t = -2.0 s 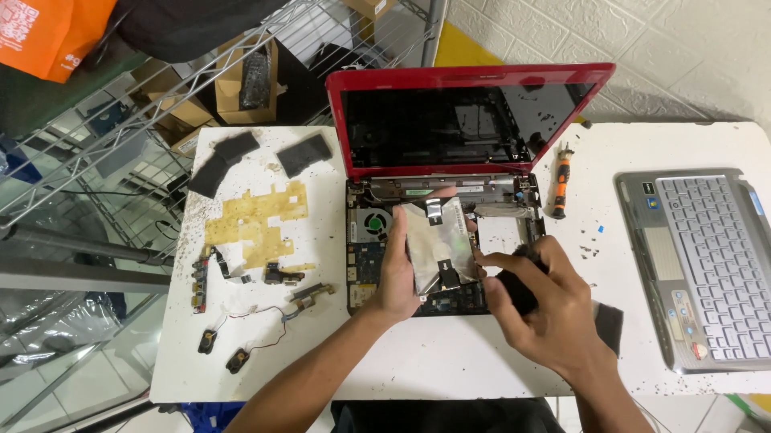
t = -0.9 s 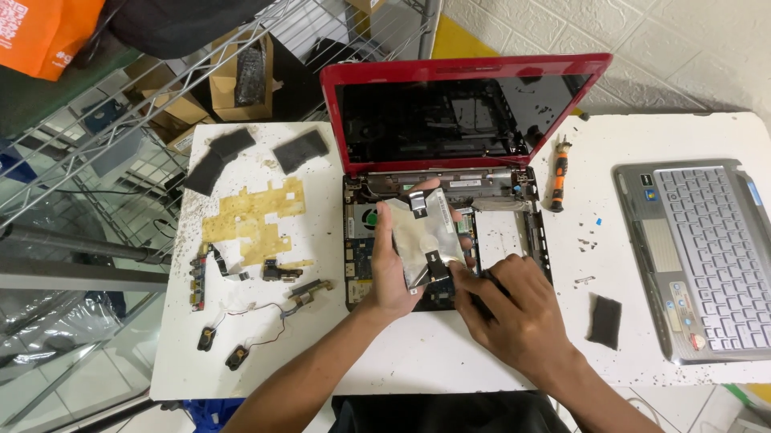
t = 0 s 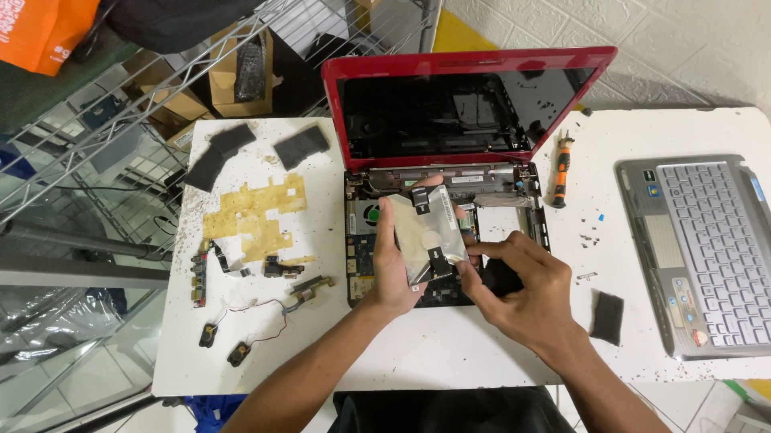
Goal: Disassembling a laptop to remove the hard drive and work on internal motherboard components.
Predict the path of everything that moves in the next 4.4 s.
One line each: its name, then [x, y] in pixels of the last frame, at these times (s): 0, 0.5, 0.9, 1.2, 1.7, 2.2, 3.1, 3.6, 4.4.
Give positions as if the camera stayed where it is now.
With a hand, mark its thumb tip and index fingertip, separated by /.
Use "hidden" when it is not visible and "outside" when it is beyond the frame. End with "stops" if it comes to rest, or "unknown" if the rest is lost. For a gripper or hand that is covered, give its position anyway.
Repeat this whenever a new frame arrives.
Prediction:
foil-covered hard drive: [428, 233] [432, 239] [433, 231] [434, 231] [437, 228] [424, 215] [438, 200] [435, 203] [434, 207]
black cleaning cloth: [500, 277] [492, 273] [506, 272] [509, 273] [507, 285] [491, 304] [473, 305] stops
orange and black screwdriver: [563, 172] [563, 172] [563, 172] [563, 172] [563, 172] [563, 172] [570, 157] [544, 245] [514, 252]
left hand: [378, 198]/[441, 183] [380, 204]/[443, 184] [391, 198]/[446, 190] [396, 201]/[449, 194] [396, 199]/[443, 196] [383, 186]/[418, 159] [452, 254]/[464, 174] [460, 257]/[470, 182] [464, 261]/[461, 180]
right hand: [460, 260]/[467, 256] [452, 262]/[470, 258] [480, 242]/[479, 270] [483, 239]/[480, 266] [492, 235]/[479, 260] [472, 287]/[466, 281] [564, 160]/[577, 165] [517, 249]/[500, 239] [473, 258]/[473, 247]

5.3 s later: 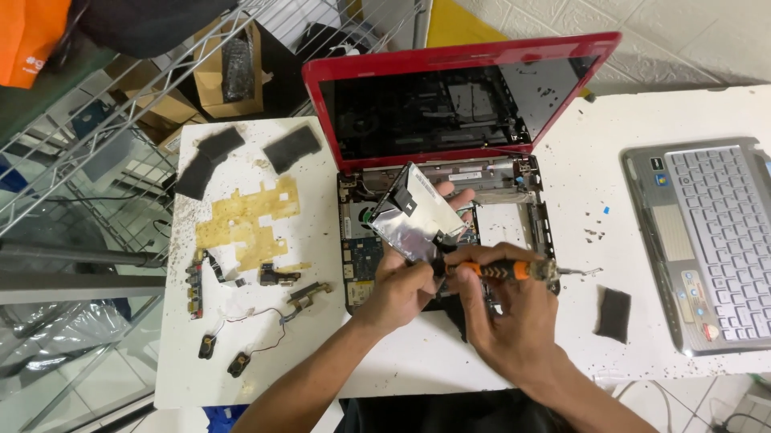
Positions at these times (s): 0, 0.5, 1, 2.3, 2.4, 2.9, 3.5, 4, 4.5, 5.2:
foil-covered hard drive: [418, 216] [429, 221] [435, 222] [432, 226] [432, 225] [448, 250] [447, 256] [450, 257] [451, 256] [451, 263]
orange and black screwdriver: [506, 269] [577, 299] [543, 265] [535, 275] [551, 268] [560, 243] [525, 237] [514, 245] [557, 257] [494, 263]
left hand: [438, 280]/[447, 187] [437, 291]/[461, 191] [461, 275]/[475, 199] [449, 284]/[461, 209] [448, 278]/[460, 205] [466, 241]/[458, 259] [456, 243]/[443, 273] [461, 243]/[440, 275] [468, 256]/[476, 269] [467, 279]/[478, 282]
right hand: [463, 271]/[471, 260] [514, 293]/[522, 282] [534, 259]/[515, 256] [502, 257]/[500, 261] [520, 255]/[519, 255] [512, 229]/[519, 222] [491, 219]/[491, 220] [486, 213]/[482, 218] [508, 241]/[516, 230] [454, 227]/[457, 230]

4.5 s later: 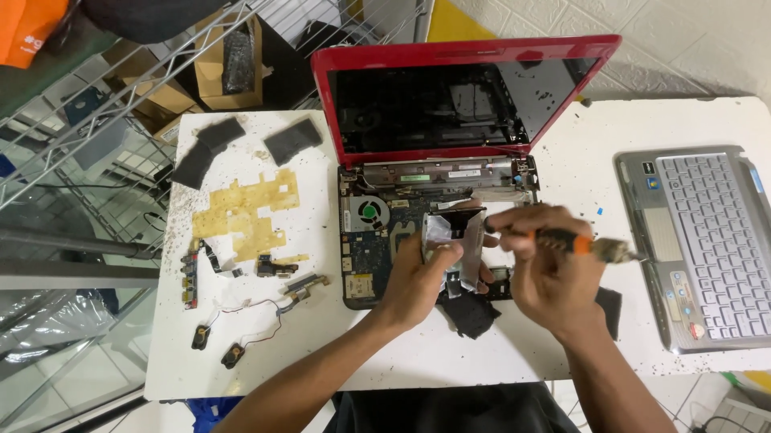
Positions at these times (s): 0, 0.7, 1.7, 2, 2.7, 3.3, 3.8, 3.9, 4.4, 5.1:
foil-covered hard drive: [454, 245] [455, 252] [451, 253] [446, 245] [436, 247] [424, 230] [413, 224] [409, 223] [398, 222] [407, 233]
black cleaning cloth: [469, 313] [469, 313] [469, 313] [469, 313] [468, 310] [466, 306] [475, 268] [471, 274] [466, 295] [459, 301]
orange and black screwdriver: [564, 241] [511, 242] [612, 137] [587, 136] [579, 143] stops
left hand: [471, 245]/[478, 259] [470, 267]/[481, 271] [433, 210]/[482, 201] [416, 202]/[471, 195] [373, 248]/[451, 202] [368, 197]/[442, 178] [358, 206]/[429, 187] [353, 207]/[431, 195] [340, 202]/[420, 188] [362, 213]/[418, 182]
right hand: [513, 230]/[519, 220] [460, 215]/[463, 217] [605, 153]/[608, 160] [586, 148]/[591, 150] [471, 343]/[463, 310] [455, 321]/[451, 307] [459, 273]/[455, 264] [450, 274]/[442, 261] [442, 280]/[442, 269] [426, 290]/[423, 287]

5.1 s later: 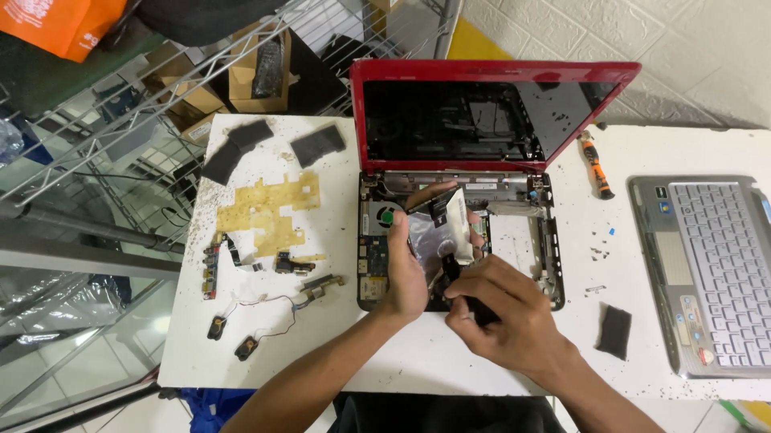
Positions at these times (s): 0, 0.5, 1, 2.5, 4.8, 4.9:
foil-covered hard drive: [440, 236] [437, 235] [470, 251] [549, 305] hidden hidden
black cleaning cloth: [479, 308] [482, 269] [510, 258] hidden hidden hidden
left hand: [399, 214]/[453, 189] [407, 220]/[458, 192] [491, 264]/[477, 206] [217, 1]/[227, 44] unknown
right hand: [453, 292]/[450, 289] [464, 267]/[461, 257] [522, 257]/[518, 249] [587, 303]/[575, 327] unknown

